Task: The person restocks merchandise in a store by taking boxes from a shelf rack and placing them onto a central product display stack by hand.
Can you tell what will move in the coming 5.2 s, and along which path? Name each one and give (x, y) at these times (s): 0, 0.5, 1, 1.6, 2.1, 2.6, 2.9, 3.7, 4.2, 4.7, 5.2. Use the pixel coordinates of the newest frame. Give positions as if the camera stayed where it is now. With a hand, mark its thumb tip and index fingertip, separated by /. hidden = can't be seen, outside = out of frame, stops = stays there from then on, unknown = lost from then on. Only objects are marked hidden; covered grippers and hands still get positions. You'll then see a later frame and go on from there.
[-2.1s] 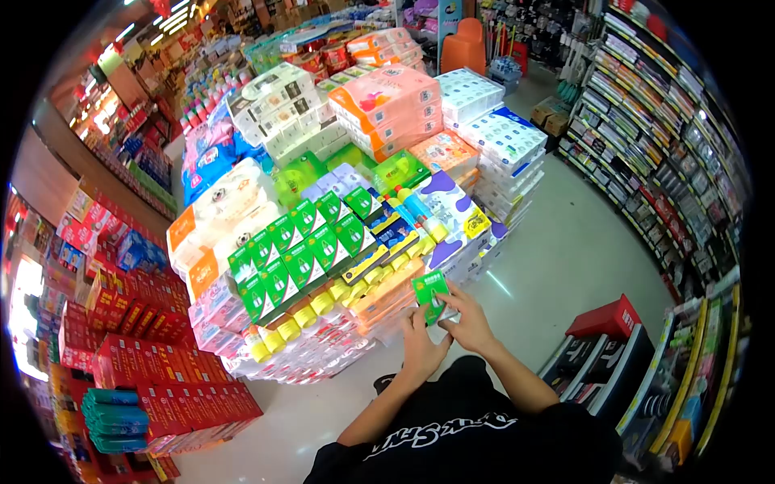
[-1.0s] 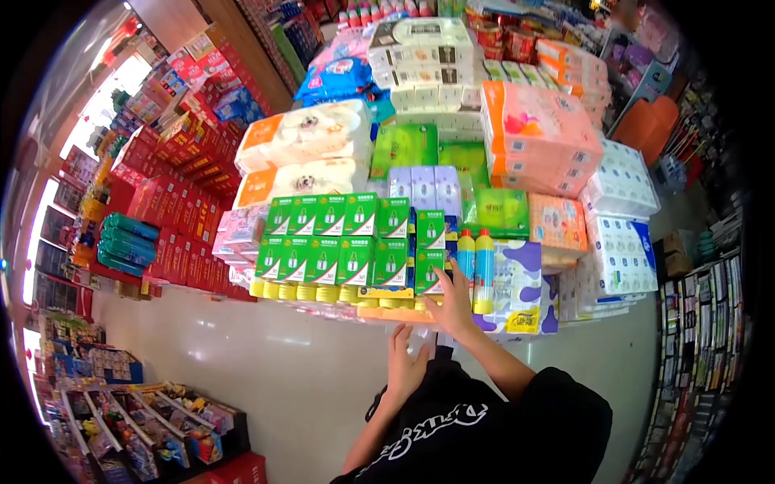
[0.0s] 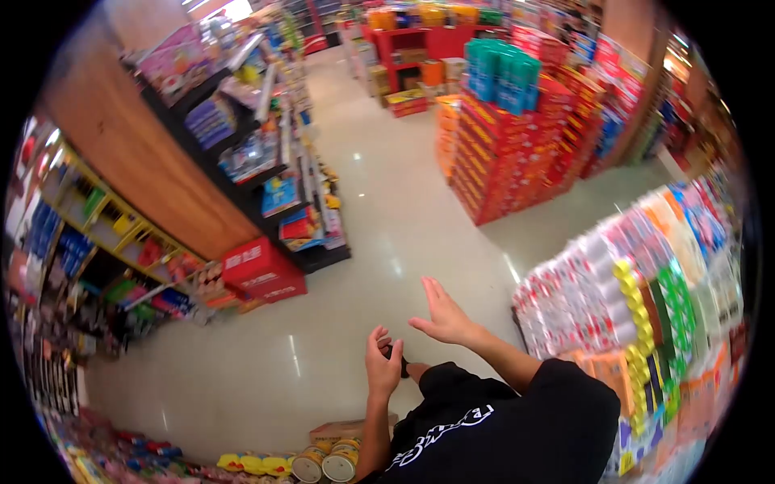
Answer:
small green and white box: hidden hidden (98, 195) (98, 195) (98, 195) (95, 192) (85, 199) (137, 262) (216, 321) (396, 424) (555, 430)
left hand: (400, 342)/(381, 327) (245, 339)/(238, 339) (183, 356)/(181, 358) (113, 277)/(109, 274) (88, 216)/(85, 212) (94, 201)/(91, 194) (84, 206)/(79, 202) (139, 276)/(134, 250) (208, 324)/(216, 298) (369, 413)/(399, 400) (531, 434)/(547, 418)
right hand: (413, 321)/(425, 278) (245, 299)/(246, 264) (151, 294)/(150, 264) (106, 241)/(109, 221) (91, 207)/(92, 193) (98, 197)/(100, 193) (86, 202)/(87, 199) (126, 275)/(127, 271) (197, 337)/(200, 340) (352, 426)/(390, 451) (535, 443)/(547, 450)

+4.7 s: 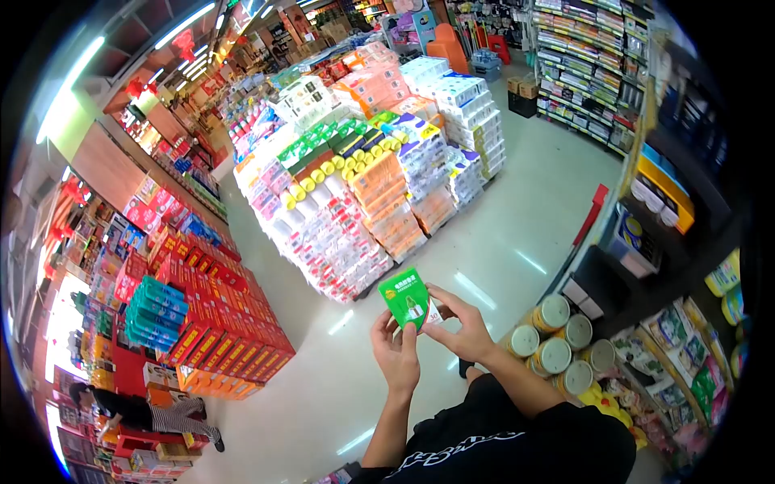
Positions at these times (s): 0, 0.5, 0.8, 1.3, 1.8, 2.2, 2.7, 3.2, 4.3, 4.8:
small green and white box: (409, 300) (391, 197) (385, 160) (365, 116) (347, 120) stops
left hand: (411, 326)/(390, 310) (396, 211)/(384, 208) (387, 170)/(380, 170) (372, 119)/(360, 120) (362, 118)/(347, 124) (364, 121)/(348, 126) (357, 150)/(338, 157) (357, 276)/(342, 298) unknown
right hand: (426, 329)/(429, 288) (401, 204)/(407, 193) (393, 158)/(397, 157) (373, 117)/(376, 118) (352, 117)/(357, 120) (350, 120)/(354, 121) (336, 139)/(329, 131) (345, 287)/(325, 294) unknown

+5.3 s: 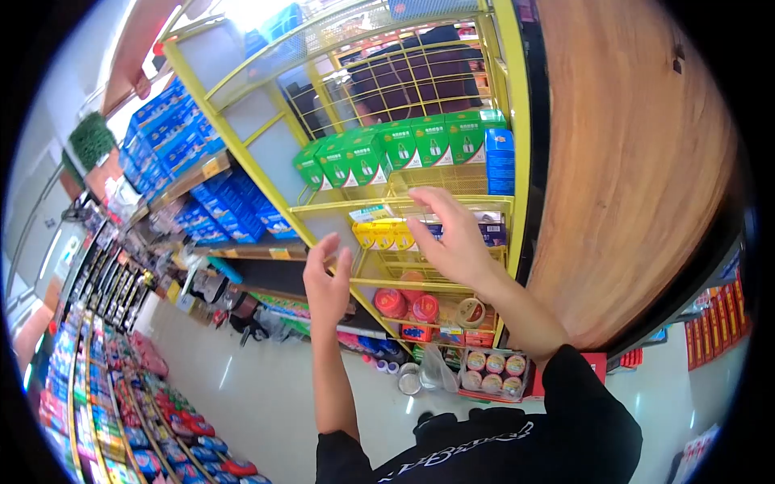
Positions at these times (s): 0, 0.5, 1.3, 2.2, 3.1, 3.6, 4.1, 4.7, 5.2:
small green and white box: (367, 159) (360, 155) (616, 385) hidden hidden hidden hidden hidden hidden
left hand: (345, 251)/(335, 239) (350, 170)/(341, 149) (578, 421)/(578, 394) unknown
right hand: (414, 223)/(414, 195) (359, 167)/(376, 149) (590, 453)/(634, 455) unknown

